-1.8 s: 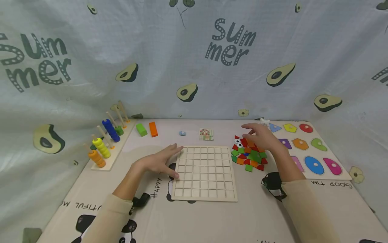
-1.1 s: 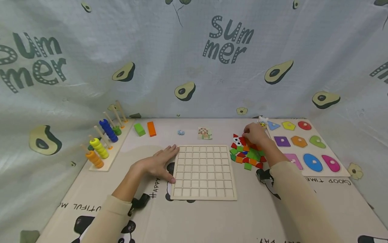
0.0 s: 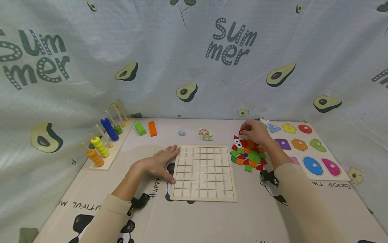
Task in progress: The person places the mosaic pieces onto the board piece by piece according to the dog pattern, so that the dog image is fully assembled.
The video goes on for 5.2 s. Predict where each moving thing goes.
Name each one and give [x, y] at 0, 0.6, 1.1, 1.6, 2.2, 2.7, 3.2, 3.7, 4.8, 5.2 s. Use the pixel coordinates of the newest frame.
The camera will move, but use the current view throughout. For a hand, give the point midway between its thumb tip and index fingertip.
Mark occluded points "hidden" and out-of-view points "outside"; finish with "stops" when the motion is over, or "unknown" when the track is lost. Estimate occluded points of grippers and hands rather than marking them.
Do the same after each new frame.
red quarter-circle mosaic piece: [241, 132] [195, 146] [190, 150] stops
orange square mosaic piece: hidden [249, 141] [249, 141] [249, 141] [249, 141] [250, 141] [223, 136] [197, 149] stops
right hand: [237, 131] [192, 146] [187, 149] [192, 143] [245, 138] [247, 140] [221, 136] [194, 149] [225, 131] [251, 137]

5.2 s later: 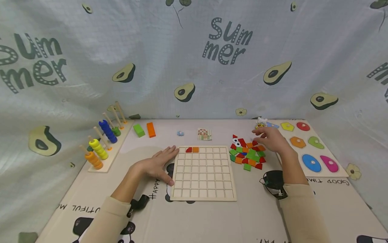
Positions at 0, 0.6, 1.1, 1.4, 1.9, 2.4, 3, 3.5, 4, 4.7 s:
red quarter-circle mosaic piece: [255, 143] [255, 143] [220, 137] [202, 144] [201, 150] stops
red quarter-circle mosaic piece: [242, 142] [242, 142] [242, 142] [242, 142] [242, 142] [242, 142] [242, 142] [242, 142] [243, 137] [192, 146]
right hand: [250, 136] [250, 140] [218, 138] [199, 146] [198, 153] [197, 151] [212, 135] [239, 140] [238, 137] [189, 148]

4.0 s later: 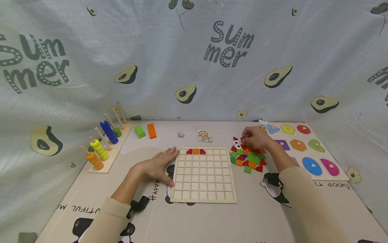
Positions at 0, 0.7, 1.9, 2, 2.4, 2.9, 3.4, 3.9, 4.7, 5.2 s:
red quarter-circle mosaic piece: [244, 139] [193, 147] [182, 157] stops
white eye mosaic piece: [238, 146] [238, 146] [238, 146] [238, 146] [238, 146] [238, 146] [238, 146] [240, 145] [196, 154] [188, 157]
right hand: [239, 139] [190, 149] [185, 149] [187, 148] [205, 137] [234, 141] [234, 146] [236, 146] [192, 155] [184, 158]

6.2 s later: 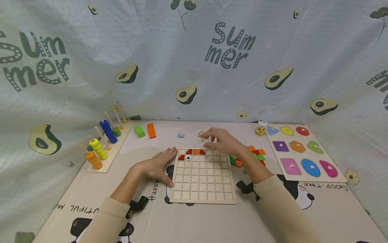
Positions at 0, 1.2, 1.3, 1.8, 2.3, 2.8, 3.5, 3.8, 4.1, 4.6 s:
red triangle mosaic piece: hidden [235, 140] [235, 140] [211, 145] [196, 157] stops
right hand: [200, 141] [231, 139] [231, 139] [208, 145] [192, 157] [193, 158] [219, 135] [232, 138] [233, 144] [227, 139]

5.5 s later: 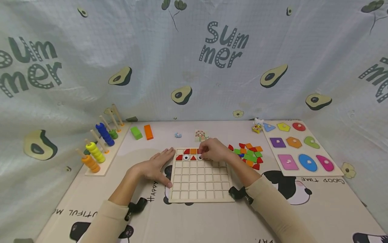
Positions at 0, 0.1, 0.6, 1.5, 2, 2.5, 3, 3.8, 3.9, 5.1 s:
red quarter-circle mosaic piece: [242, 146] [242, 146] [242, 146] [242, 146] [241, 144] [213, 149] [207, 157] stops
right hand: [197, 156] [198, 156] [198, 155] [237, 140] [237, 144] [210, 151] [203, 158] [204, 159] [204, 159] [233, 148]

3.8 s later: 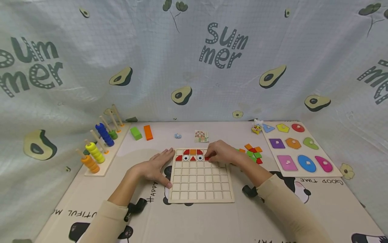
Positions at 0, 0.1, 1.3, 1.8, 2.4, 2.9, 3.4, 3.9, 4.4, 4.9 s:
light green square mosaic piece: [236, 151] [236, 151] [236, 151] [235, 150] [196, 152] [179, 163] stops
right hand: [203, 159] [204, 159] [232, 148] [231, 149] [193, 152] [176, 164] [175, 166] [195, 145] [226, 145] [225, 147]

